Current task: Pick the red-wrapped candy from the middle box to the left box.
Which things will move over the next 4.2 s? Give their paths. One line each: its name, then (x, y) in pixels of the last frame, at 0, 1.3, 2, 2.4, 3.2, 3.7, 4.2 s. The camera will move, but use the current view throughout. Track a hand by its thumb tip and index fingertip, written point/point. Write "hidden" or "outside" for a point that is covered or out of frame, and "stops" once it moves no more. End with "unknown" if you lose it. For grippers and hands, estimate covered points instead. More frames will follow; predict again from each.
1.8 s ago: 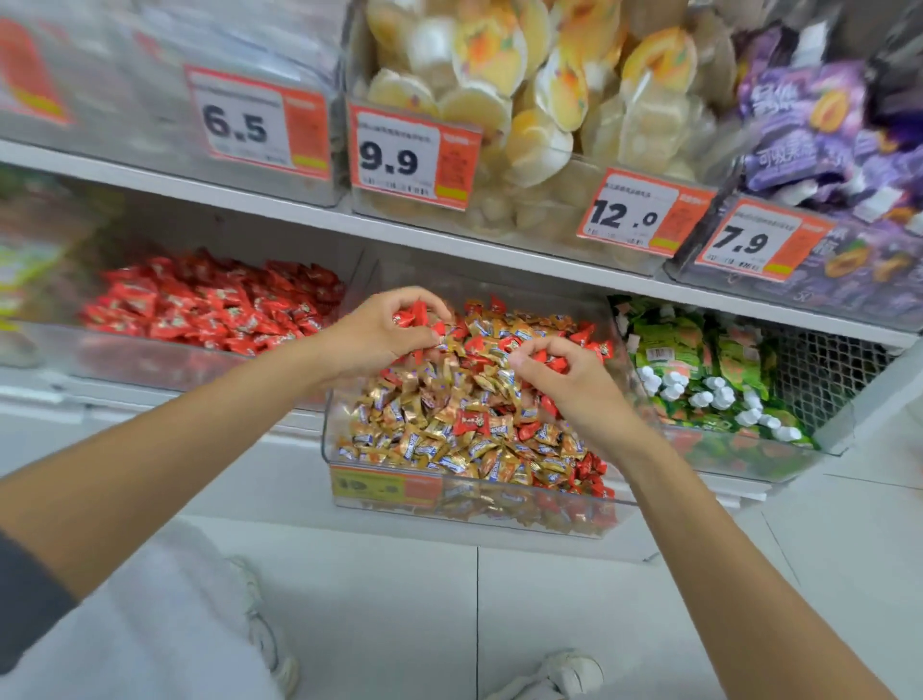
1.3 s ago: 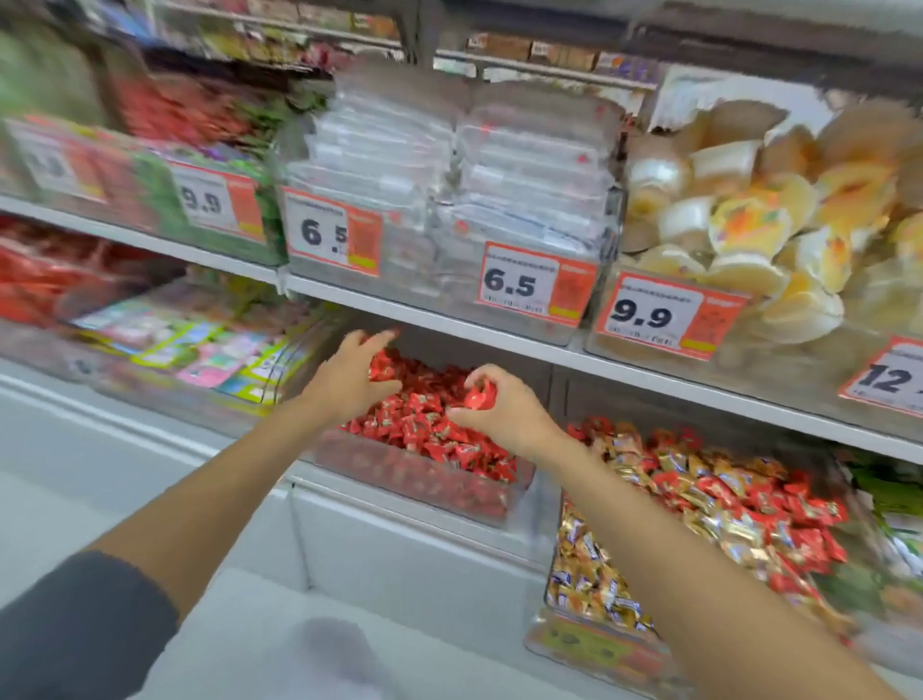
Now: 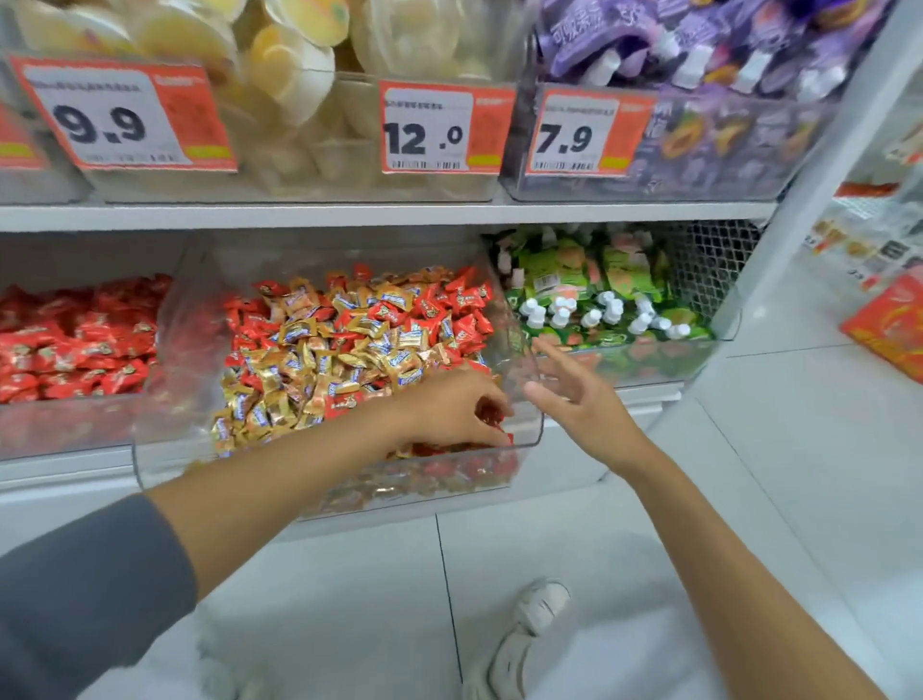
handful of red-wrapped candies: hidden (434, 357) (452, 366) (452, 366) (442, 361) (486, 410) (434, 354)
left hand: (510, 440)/(508, 422) (444, 354)/(467, 353) (472, 349)/(474, 353) (481, 343)/(483, 349) (470, 364)/(480, 359) (502, 425)/(496, 405) (461, 365)/(445, 363)
right hand: (519, 391)/(528, 338) (517, 390)/(516, 361) (519, 390)/(513, 363) (516, 389)/(514, 361) (516, 389)/(514, 362) (514, 387)/(512, 351) (493, 427)/(509, 362)

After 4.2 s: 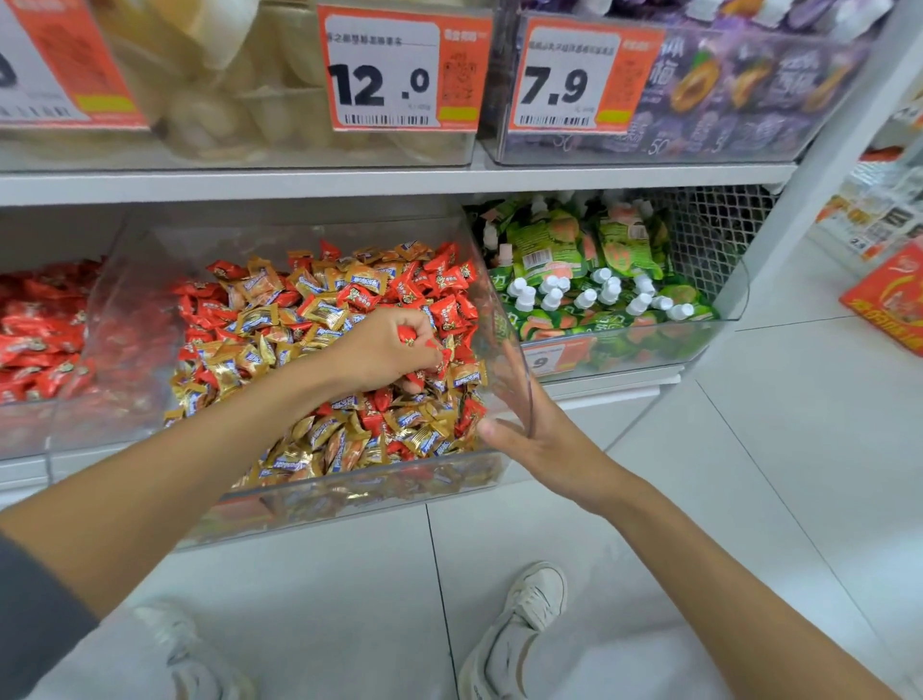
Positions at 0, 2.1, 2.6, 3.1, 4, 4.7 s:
handful of red-wrapped candies: (410, 343) (366, 320) (207, 291) (186, 307) (201, 322) (210, 324)
handful of red-wrapped candies: hidden hidden hidden hidden (430, 390) (377, 383)
left hand: (441, 355)/(422, 353) (393, 327)/(398, 324) (240, 302)/(249, 272) (223, 316)/(236, 291) (221, 326)/(240, 296) (229, 329)/(245, 302)
right hand: (476, 427)/(492, 353) (486, 392)/(510, 319) (364, 434)/(361, 408) (424, 354)/(402, 366) (420, 373)/(416, 389) (370, 388)/(400, 385)

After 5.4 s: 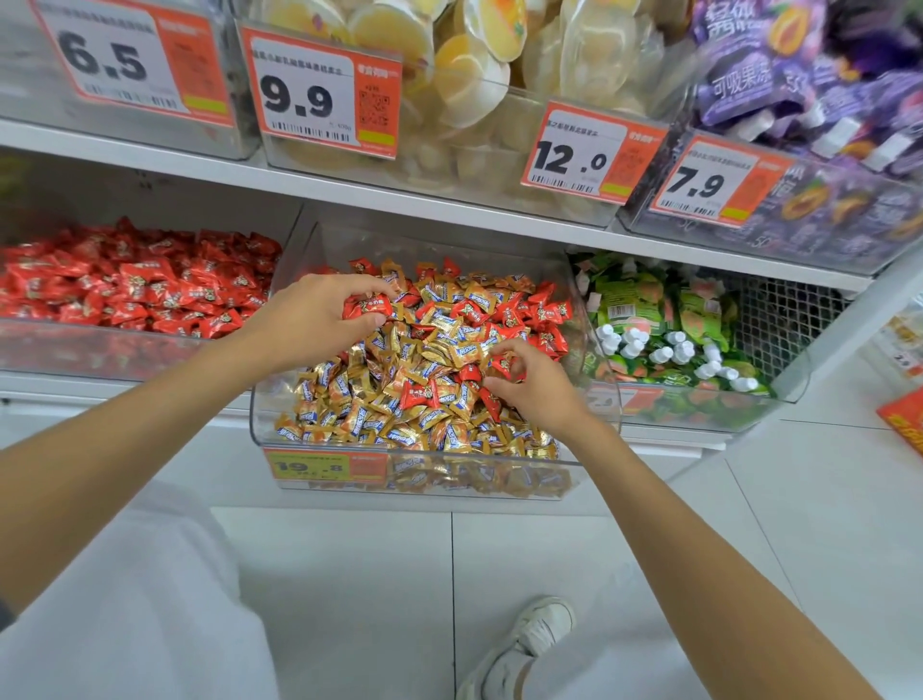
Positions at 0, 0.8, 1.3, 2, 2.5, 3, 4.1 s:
handful of red-wrapped candies: (366, 306) (371, 319) (417, 382) (359, 298) (339, 289) (320, 268) (316, 270)
handful of red-wrapped candies: (506, 368) (522, 374) (495, 357) (478, 372) (515, 360) (482, 346) (507, 354)
left hand: (383, 314)/(396, 294) (387, 341)/(396, 332) (436, 411)/(447, 391) (381, 316)/(391, 302) (368, 300)/(371, 287) (353, 275)/(351, 261) (351, 272)/(347, 259)
right hand: (483, 378)/(491, 355) (500, 389)/(512, 389) (473, 358)/(484, 368) (463, 391)/(473, 368) (500, 353)/(507, 358) (466, 344)/(466, 337) (470, 358)/(470, 370)

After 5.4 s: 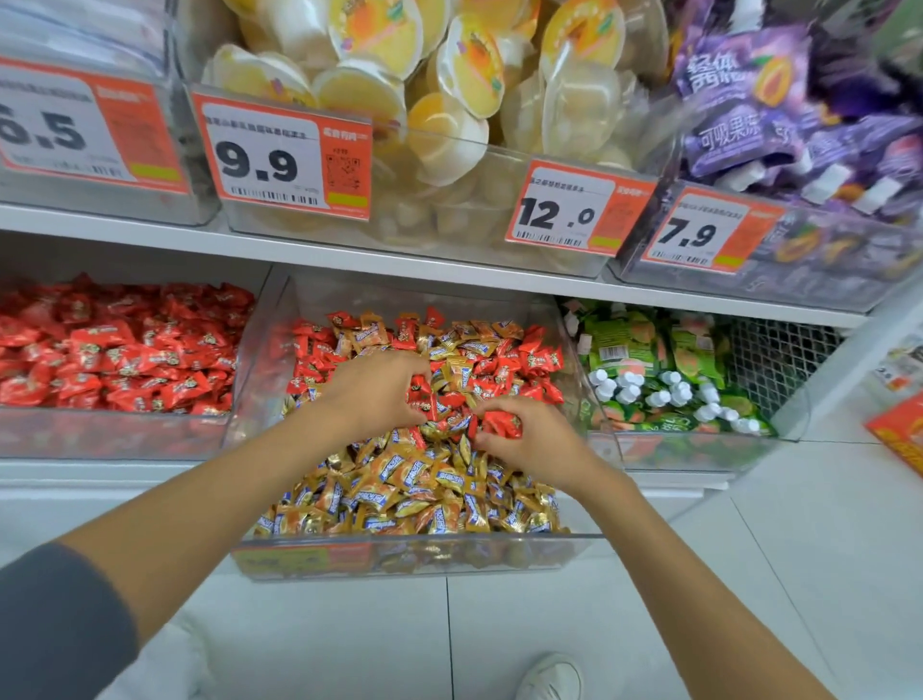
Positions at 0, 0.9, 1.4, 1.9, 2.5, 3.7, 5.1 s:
handful of red-wrapped candies: (420, 393) (356, 372) (321, 382) (86, 339) outside hidden hidden
handful of red-wrapped candies: (499, 424) (514, 414) (496, 455) (288, 347) (171, 316) hidden hidden
left hand: (434, 416)/(433, 381) (382, 390)/(387, 351) (359, 396)/(359, 366) (127, 343)/(110, 317) (26, 348)/(7, 309) (395, 374)/(422, 382) (413, 430)/(420, 412)
right hand: (475, 438)/(472, 409) (489, 422)/(485, 426) (453, 485)/(481, 481) (249, 361)/(251, 369) (135, 341)/(143, 280) (496, 443)/(500, 462) (502, 390)/(481, 381)

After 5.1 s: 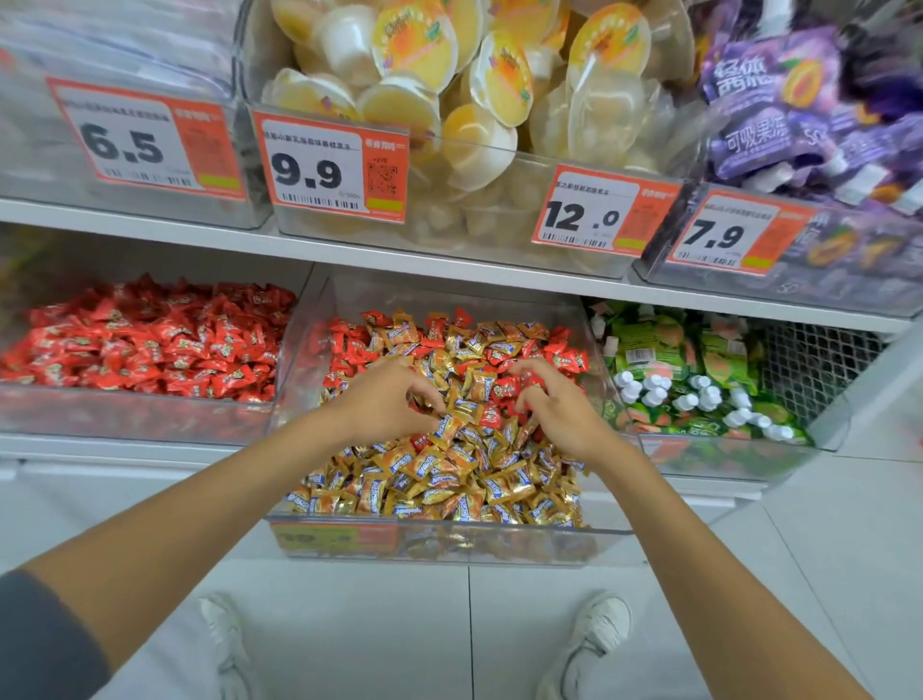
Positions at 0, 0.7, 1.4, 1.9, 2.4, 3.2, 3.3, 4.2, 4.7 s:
handful of red-wrapped candies: hidden (408, 350) (528, 371) (504, 355) (412, 347) (386, 342) (363, 340) (63, 340) hidden
handful of red-wrapped candies: (525, 385) (554, 359) (623, 359) (619, 372) (536, 384) (530, 380) (516, 379) (209, 311) hidden
left hand: (440, 424)/(447, 407) (422, 360)/(437, 342) (545, 380)/(541, 340) (518, 366)/(519, 352) (444, 370)/(436, 365) (416, 350)/(418, 347) (398, 345)/(398, 345) (88, 360)/(76, 309) (314, 368)/(321, 352)
right hand: (527, 388)/(506, 379) (532, 359)/(534, 349) (595, 355)/(591, 350) (589, 368)/(588, 364) (522, 383)/(500, 368) (506, 388)/(503, 370) (490, 385)/(486, 362) (182, 331)/(192, 279) (462, 419)/(444, 405)

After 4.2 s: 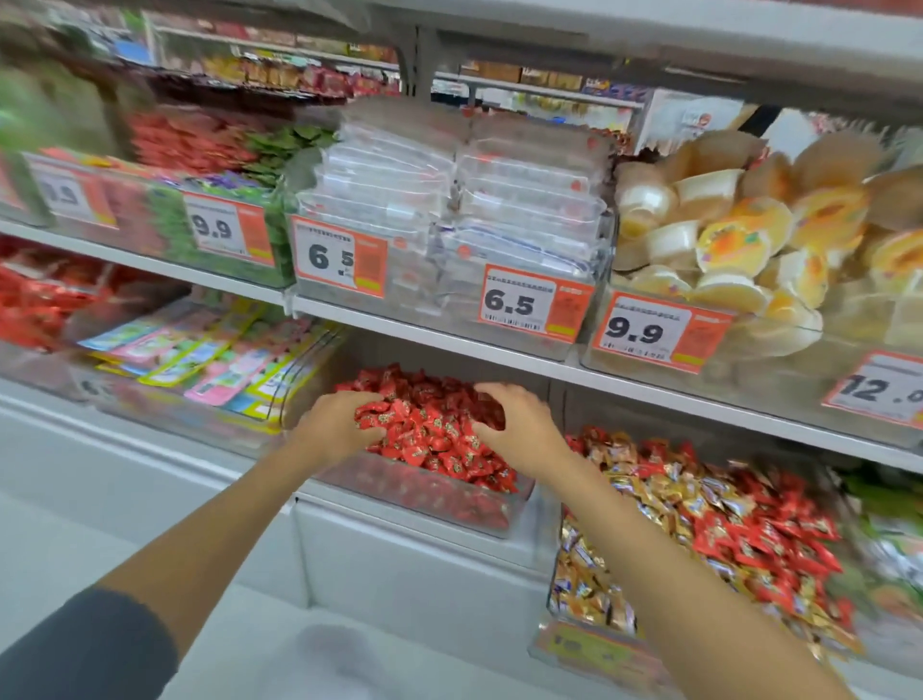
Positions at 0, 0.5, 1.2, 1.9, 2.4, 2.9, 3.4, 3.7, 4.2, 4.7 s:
handful of red-wrapped candies: hidden hidden hidden hidden hidden (655, 570) (647, 538) (614, 472) (631, 477) (611, 469)
handful of red-wrapped candies: hidden hidden hidden hidden (669, 492) (659, 494) (747, 520) (690, 469) (733, 472) (650, 466)
left hand: (386, 435)/(379, 393) (586, 481)/(591, 467) (585, 464)/(603, 450) (590, 461)/(604, 451) (609, 473)/(624, 460) (661, 585)/(658, 570) (663, 553)/(657, 547) (619, 474)/(622, 458) (650, 490)/(629, 465) (616, 467)/(621, 446)
right hand: (469, 427)/(475, 384) (713, 558)/(691, 538) (712, 591)/(698, 587) (667, 502)/(659, 491) (664, 499)/(658, 495) (642, 504)/(650, 498) (737, 528)/(715, 503) (669, 478)/(661, 462) (724, 478)/(708, 472) (639, 471)/(634, 467)

